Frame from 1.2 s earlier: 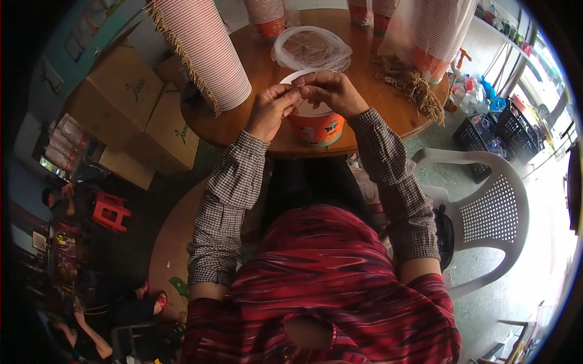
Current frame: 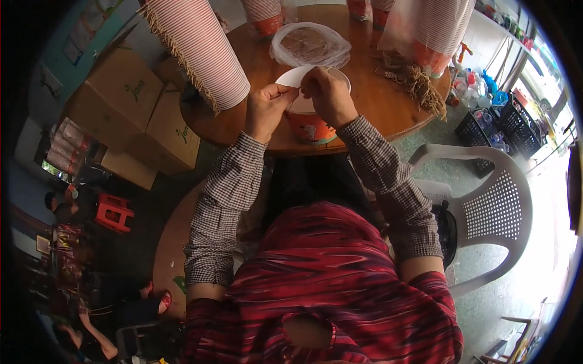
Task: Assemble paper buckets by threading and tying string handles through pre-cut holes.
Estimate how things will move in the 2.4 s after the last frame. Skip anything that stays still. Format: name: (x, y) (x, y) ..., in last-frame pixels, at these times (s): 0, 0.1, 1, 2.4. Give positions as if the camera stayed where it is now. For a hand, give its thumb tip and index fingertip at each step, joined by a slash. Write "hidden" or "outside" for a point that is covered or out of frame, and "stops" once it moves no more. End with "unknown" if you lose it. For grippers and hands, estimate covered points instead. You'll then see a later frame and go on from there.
orange paper bucket: (312, 109) (312, 105) (310, 110) (283, 101)
brown string handle: (300, 89) (303, 88) (304, 76) (305, 105)
left hand: (297, 91)/(299, 89) (298, 93)/(300, 89) (303, 82)/(302, 78) (297, 106)/(291, 106)
right hand: (310, 84)/(308, 86) (312, 81)/(311, 82) (309, 70)/(309, 64) (303, 81)/(303, 78)

